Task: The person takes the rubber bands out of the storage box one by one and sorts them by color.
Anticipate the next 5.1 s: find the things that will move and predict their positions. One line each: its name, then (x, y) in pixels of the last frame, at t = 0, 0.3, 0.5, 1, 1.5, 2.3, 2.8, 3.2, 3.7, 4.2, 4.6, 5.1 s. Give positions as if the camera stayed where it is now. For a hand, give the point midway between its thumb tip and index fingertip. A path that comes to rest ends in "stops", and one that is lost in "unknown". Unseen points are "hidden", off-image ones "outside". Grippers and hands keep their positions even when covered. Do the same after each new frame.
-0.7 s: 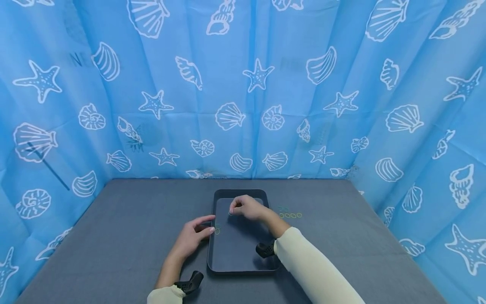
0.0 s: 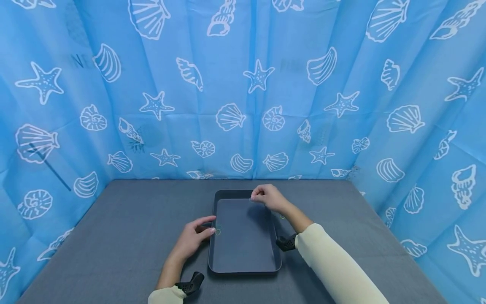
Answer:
green rubber band: (251, 203) (260, 199) (266, 197) (276, 202) (287, 206) (293, 210) stops
right hand: (257, 199) (267, 195) (272, 194) (282, 198) (292, 202) (299, 210) (300, 210) (299, 210) (300, 210) (297, 199) (287, 189) (270, 186)

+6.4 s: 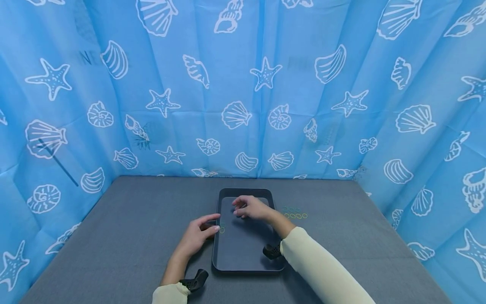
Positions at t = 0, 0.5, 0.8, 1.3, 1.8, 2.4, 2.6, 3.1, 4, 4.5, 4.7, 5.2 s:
right hand: (238, 209) (231, 217) (227, 220) (226, 224) (227, 226) (228, 226) (228, 226) (228, 227) (228, 226) (229, 225) (230, 224) (234, 216)

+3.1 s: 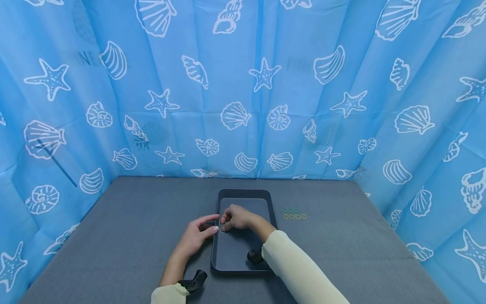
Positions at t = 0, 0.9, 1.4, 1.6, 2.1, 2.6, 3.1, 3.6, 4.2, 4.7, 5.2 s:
green rubber band: (222, 227) (222, 227) (223, 227) (223, 227) (228, 222) (239, 207) (258, 201) (271, 204) (290, 207) (299, 210) (302, 210)
right hand: (227, 227) (227, 226) (228, 225) (229, 224) (233, 217) (245, 203) (263, 198) (277, 200) (296, 205) (304, 209) (309, 209)

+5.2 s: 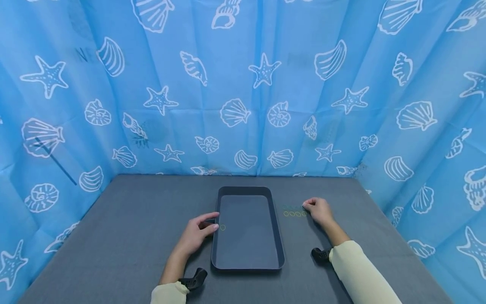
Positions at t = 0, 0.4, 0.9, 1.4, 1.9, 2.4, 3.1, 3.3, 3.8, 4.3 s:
right hand: (309, 206) (309, 207) (309, 207) (309, 204) (302, 193) (283, 187) (260, 191) (255, 194) (243, 200) (233, 206)

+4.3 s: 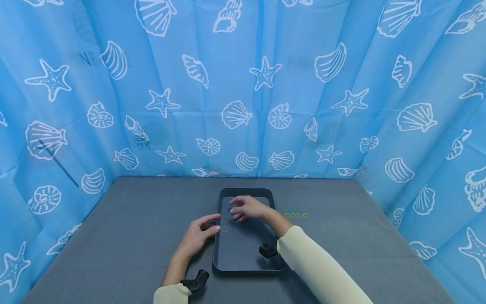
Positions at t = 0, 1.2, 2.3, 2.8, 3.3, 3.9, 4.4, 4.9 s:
yellow rubber band: (224, 229) (224, 229) (224, 228) (224, 228) (225, 224) (235, 211) (248, 205) (264, 198)
right hand: (235, 207) (228, 221) (227, 227) (228, 228) (229, 221) (239, 208) (252, 202) (268, 195)

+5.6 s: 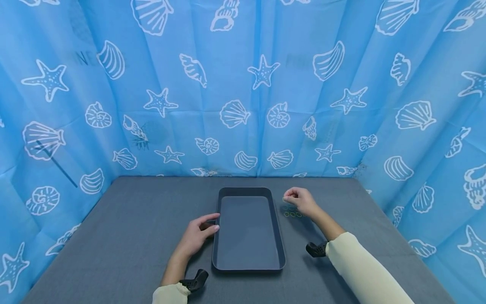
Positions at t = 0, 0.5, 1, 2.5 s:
yellow rubber band: (285, 202) (298, 206) (307, 209) (310, 211)
right hand: (289, 198) (303, 203) (312, 207) (315, 210)

